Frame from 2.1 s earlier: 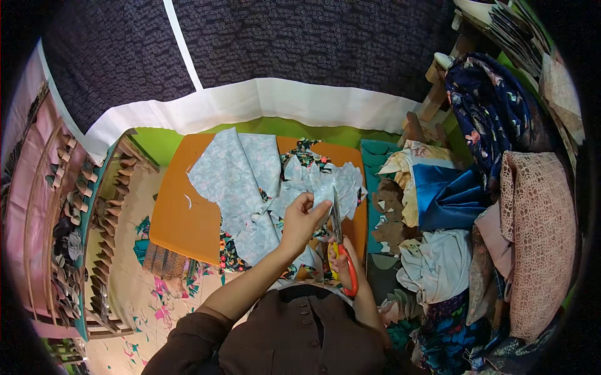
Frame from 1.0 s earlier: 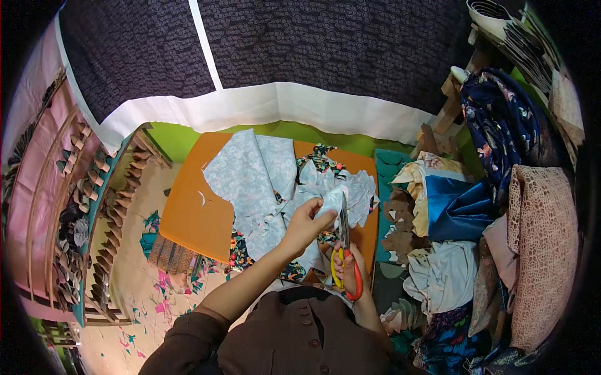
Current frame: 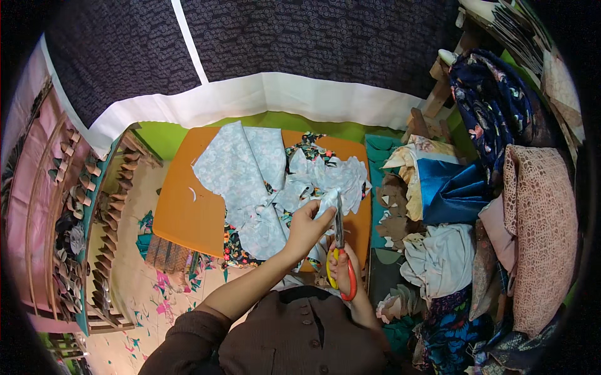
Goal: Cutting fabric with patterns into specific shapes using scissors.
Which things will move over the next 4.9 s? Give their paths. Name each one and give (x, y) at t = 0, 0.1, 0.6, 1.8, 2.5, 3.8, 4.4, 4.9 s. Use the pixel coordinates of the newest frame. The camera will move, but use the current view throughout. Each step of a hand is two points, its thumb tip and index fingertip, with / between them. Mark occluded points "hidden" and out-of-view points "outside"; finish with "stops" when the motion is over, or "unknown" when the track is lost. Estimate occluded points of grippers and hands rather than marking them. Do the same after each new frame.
scissors with red and yellow handles: (340, 247) (339, 249) (340, 248) (345, 249) (350, 250) (334, 257) stops
small pale blue fabric piece: (329, 202) (327, 203) (327, 207) (331, 206) (333, 208) (313, 213) stops
left hand: (333, 209)/(333, 211) (332, 209)/(332, 212) (329, 215)/(326, 222) (338, 209)/(335, 216) (338, 213)/(336, 218) (322, 225)/(313, 215) (323, 233)/(315, 209) (323, 234)/(317, 211)
right hand: (344, 252)/(331, 248) (344, 253)/(330, 250) (345, 255)/(330, 247) (350, 255)/(334, 249) (356, 255)/(340, 254) (347, 264)/(325, 259) (343, 263)/(325, 262) (348, 267)/(320, 258)

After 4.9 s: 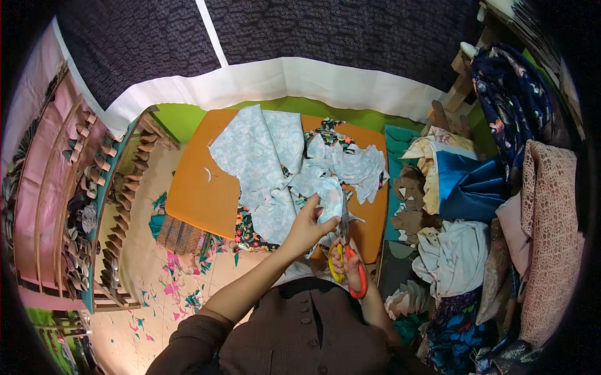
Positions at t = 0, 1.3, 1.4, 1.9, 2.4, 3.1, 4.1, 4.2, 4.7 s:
scissors with red and yellow handles: (345, 245) (343, 254) (343, 254) (349, 253) (349, 249) (348, 250) (352, 249) stops
small pale blue fabric piece: (331, 201) (323, 214) (323, 214) (330, 216) (328, 219) stops
left hand: (338, 219)/(333, 196) (331, 228)/(318, 221) (332, 229)/(318, 221) (335, 232)/(324, 218) (333, 237)/(326, 214) (331, 220)/(316, 227) (338, 221)/(323, 226) (340, 222)/(324, 227) (337, 218)/(332, 223)
right hand: (360, 256)/(332, 245) (350, 262)/(334, 257) (351, 261)/(334, 257) (357, 257)/(341, 258) (363, 255)/(342, 255) (356, 258)/(341, 255) (358, 261)/(344, 249) (362, 251)/(344, 252) (362, 257)/(348, 259)

